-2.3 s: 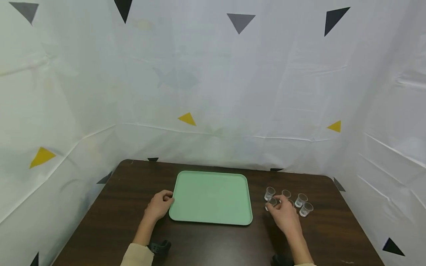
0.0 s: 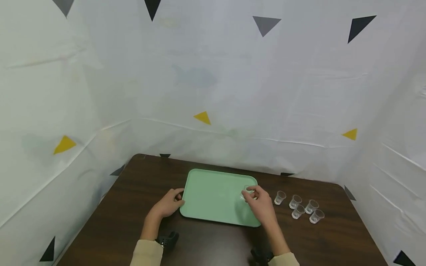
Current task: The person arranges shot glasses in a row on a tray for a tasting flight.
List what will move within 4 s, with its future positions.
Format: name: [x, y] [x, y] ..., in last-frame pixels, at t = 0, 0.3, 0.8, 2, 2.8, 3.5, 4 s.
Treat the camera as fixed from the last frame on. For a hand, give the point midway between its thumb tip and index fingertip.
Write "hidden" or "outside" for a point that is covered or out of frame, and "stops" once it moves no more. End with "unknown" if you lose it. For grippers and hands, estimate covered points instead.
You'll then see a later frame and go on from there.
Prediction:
clear shot glass: [246, 194] [237, 191] [222, 186] [196, 187] [194, 190] stops
right hand: [244, 188] [234, 185] [220, 182] [195, 183] [203, 185] [229, 185] [249, 184]

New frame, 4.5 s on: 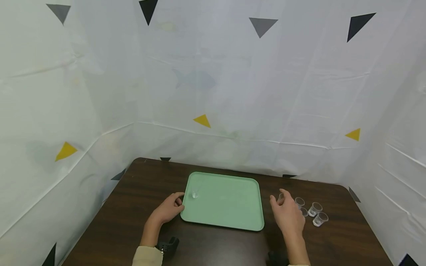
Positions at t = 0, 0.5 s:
right hand: [275, 190] [285, 193]

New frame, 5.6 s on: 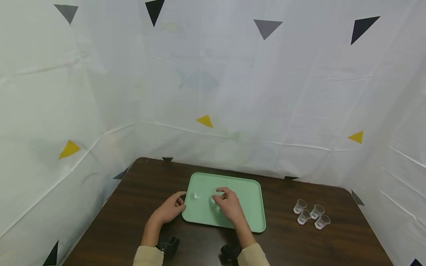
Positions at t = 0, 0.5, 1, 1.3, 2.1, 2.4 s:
clear shot glass: [216, 195] [209, 194] [205, 194] stops
right hand: [216, 190] [209, 190] [207, 189] [206, 189] [220, 192] [232, 192]

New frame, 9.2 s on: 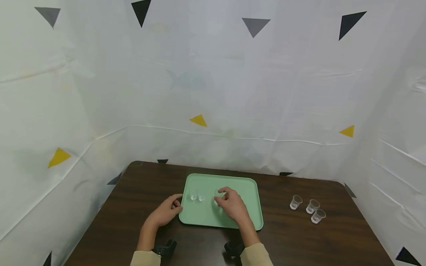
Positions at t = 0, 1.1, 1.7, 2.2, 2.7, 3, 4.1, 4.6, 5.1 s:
right hand: [217, 192] [210, 192] [212, 192] [225, 193] [246, 188] [262, 187] [293, 193] stops

